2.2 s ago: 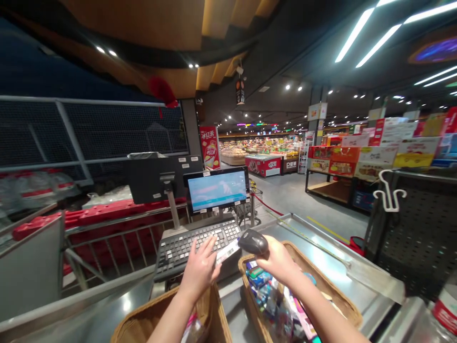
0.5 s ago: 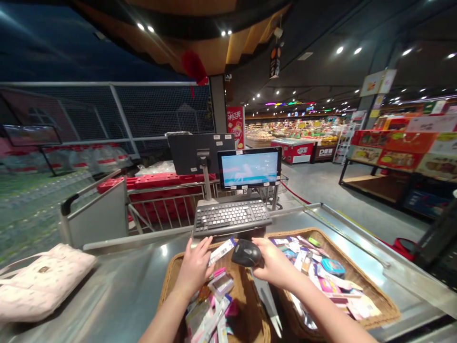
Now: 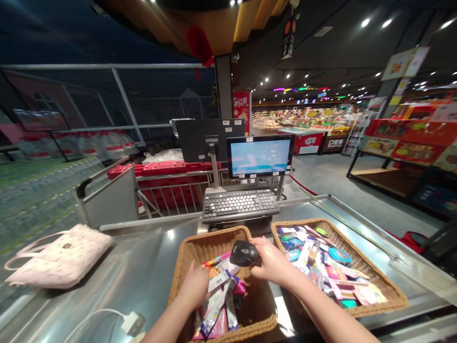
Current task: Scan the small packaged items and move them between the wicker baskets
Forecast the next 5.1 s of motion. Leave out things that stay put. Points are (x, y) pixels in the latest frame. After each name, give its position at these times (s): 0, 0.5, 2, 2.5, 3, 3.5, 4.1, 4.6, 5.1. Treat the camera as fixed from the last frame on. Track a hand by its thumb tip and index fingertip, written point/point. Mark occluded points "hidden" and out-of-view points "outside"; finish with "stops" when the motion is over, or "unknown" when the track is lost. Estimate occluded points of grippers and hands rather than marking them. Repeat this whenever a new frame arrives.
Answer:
black barcode scanner: (245, 253) (281, 240) (349, 219) (334, 209) (307, 208) (289, 213) (272, 222) (248, 240) (236, 257)
thin tan pen package: hidden hidden (312, 239) (294, 214) (271, 200) (256, 202) (239, 212) (220, 247) (210, 286)
right hand: (257, 266)/(251, 262) (292, 256)/(282, 245) (359, 234)/(347, 222) (337, 221)/(331, 207) (315, 223)/(304, 208) (296, 226)/(286, 211) (282, 236)/(271, 223) (259, 255)/(250, 247) (247, 271)/(240, 264)

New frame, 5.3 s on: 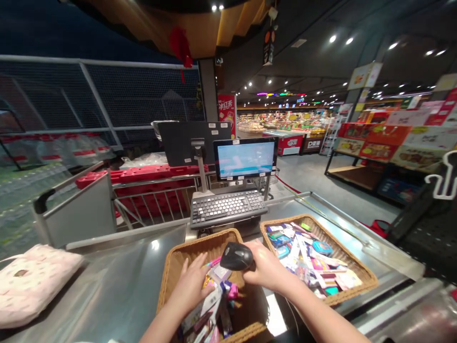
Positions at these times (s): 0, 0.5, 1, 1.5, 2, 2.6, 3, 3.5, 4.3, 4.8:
black barcode scanner: (237, 257) (323, 225) (336, 216) (330, 214) (306, 210) (285, 215) (277, 217) (261, 221) (223, 248) (248, 239)
pink and yellow correction tape pack: hidden hidden (292, 228) (291, 230) (276, 213) (250, 205) (241, 206) (225, 215) (195, 281) hidden
left hand: (210, 288)/(214, 270) (285, 237)/(278, 229) (295, 232)/(290, 228) (288, 234)/(286, 233) (269, 218)/(270, 211) (241, 210)/(243, 203) (230, 213)/(233, 204) (216, 222)/(218, 213) (193, 287)/(193, 281) (222, 263)/(224, 248)
right hand: (249, 272)/(240, 264) (331, 241)/(324, 235) (346, 229)/(335, 221) (338, 226)/(329, 219) (313, 221)/(303, 210) (294, 229)/(282, 212) (287, 230)/(276, 212) (271, 234)/(259, 220) (233, 259)/(221, 245) (258, 254)/(252, 250)

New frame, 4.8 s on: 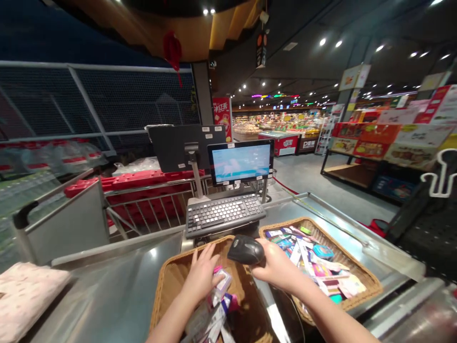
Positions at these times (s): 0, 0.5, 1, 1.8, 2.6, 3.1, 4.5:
black barcode scanner: (246, 251) (316, 222) (324, 217) (313, 215) (292, 218) (277, 225) (228, 262)
green and white slim package: hidden hidden (285, 227) (291, 226) (265, 215) (248, 216) (206, 298)
left hand: (220, 275)/(222, 259) (283, 241)/(277, 235) (283, 240)/(278, 237) (272, 232)/(274, 227) (249, 221)/(250, 214) (232, 223)/(233, 216) (194, 314)/(198, 288)
right hand: (257, 267)/(250, 262) (325, 237)/(319, 233) (332, 229)/(326, 224) (321, 228)/(313, 221) (300, 232)/(289, 216) (288, 238)/(274, 226) (241, 274)/(235, 270)

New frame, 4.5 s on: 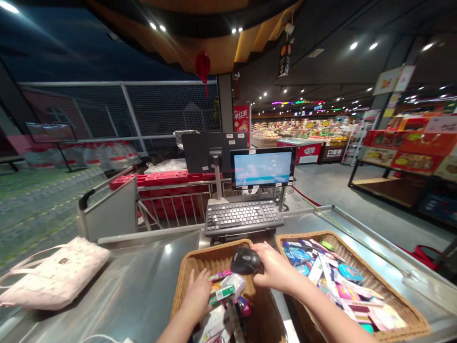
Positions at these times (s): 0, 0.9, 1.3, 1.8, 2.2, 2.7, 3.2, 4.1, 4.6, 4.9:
black barcode scanner: (246, 261) (342, 237) (357, 238) (352, 235) (353, 230) (339, 233) (317, 239) (291, 243) (275, 254) (262, 272)
small shiny blue package: (297, 254) (297, 254) (297, 254) (302, 247) (302, 238) (292, 226) (275, 225) (253, 229) (240, 247) (235, 267)
left hand: (210, 307)/(214, 283) (299, 257)/(293, 247) (301, 265)/(296, 251) (302, 252)/(303, 252) (300, 240)/(300, 241) (288, 229)/(288, 231) (269, 230)/(270, 231) (246, 234)/(245, 237) (230, 253)/(232, 254) (225, 275)/(227, 276)
right hand: (259, 275)/(253, 269) (354, 254)/(340, 241) (367, 253)/(353, 239) (364, 250)/(347, 232) (361, 245)/(348, 228) (348, 249)/(334, 231) (328, 255)/(315, 241) (302, 260)/(288, 247) (287, 270)/(279, 266) (275, 288)/(264, 281)

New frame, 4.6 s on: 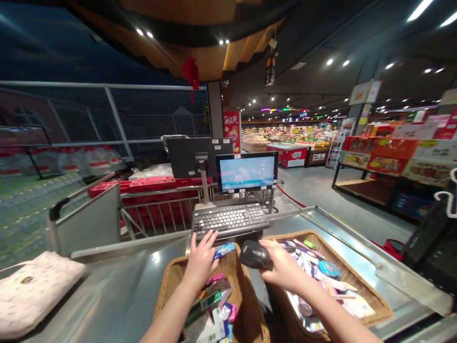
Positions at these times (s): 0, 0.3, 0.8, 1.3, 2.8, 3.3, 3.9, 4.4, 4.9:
black barcode scanner: (256, 255) (244, 274) (239, 296) (258, 290) (332, 220) (333, 216) (323, 222) (300, 230) (278, 239)
small shiny blue package: (224, 251) (219, 272) (219, 311) outside hidden hidden hidden hidden hidden
clear pink and blue tube pack: (306, 297) (306, 297) (306, 297) hidden (298, 236) (295, 219) (286, 219) (265, 219) (244, 223)
left hand: (214, 257)/(216, 259) (209, 281)/(210, 282) (217, 321)/(221, 314) (238, 330)/(237, 325) (289, 239)/(294, 235) (286, 222)/(290, 218) (280, 222)/(284, 218) (259, 223)/(262, 219) (238, 229)/(242, 224)
right hand: (266, 270)/(259, 266) (256, 289)/(245, 282) (251, 312)/(243, 305) (271, 311)/(261, 301) (339, 233)/(334, 230) (340, 229)/(331, 221) (329, 236)/(321, 222) (310, 244)/(298, 229) (288, 254)/(277, 240)

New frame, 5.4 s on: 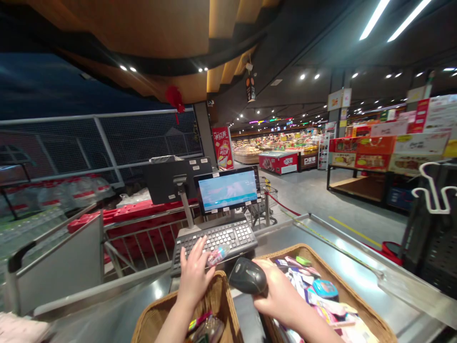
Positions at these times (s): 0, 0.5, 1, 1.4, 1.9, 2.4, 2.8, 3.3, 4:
black barcode scanner: (248, 276) (243, 295) (255, 296) (295, 270) (316, 256) (308, 253) (294, 255) (272, 259) (262, 262)
clear pink and blue tube pack: (217, 255) (211, 316) outside hidden hidden hidden hidden hidden hidden
white and purple slim package: hidden hidden hidden hidden (287, 273) (272, 255) (254, 246) (240, 239) (232, 244)
left hand: (209, 263)/(212, 258) (201, 326)/(208, 316) outside (275, 298)/(276, 293) (291, 293)/(288, 287) (264, 264)/(263, 264) (245, 254)/(244, 254) (228, 250)/(228, 247) (220, 255)/(221, 251)
right hand: (261, 299)/(247, 276) (258, 317)/(246, 303) (269, 320)/(256, 303) (306, 291)/(289, 263) (325, 272)/(312, 257) (316, 270)/(305, 255) (305, 274)/(291, 255) (284, 279)/(269, 258) (272, 281)/(260, 262)

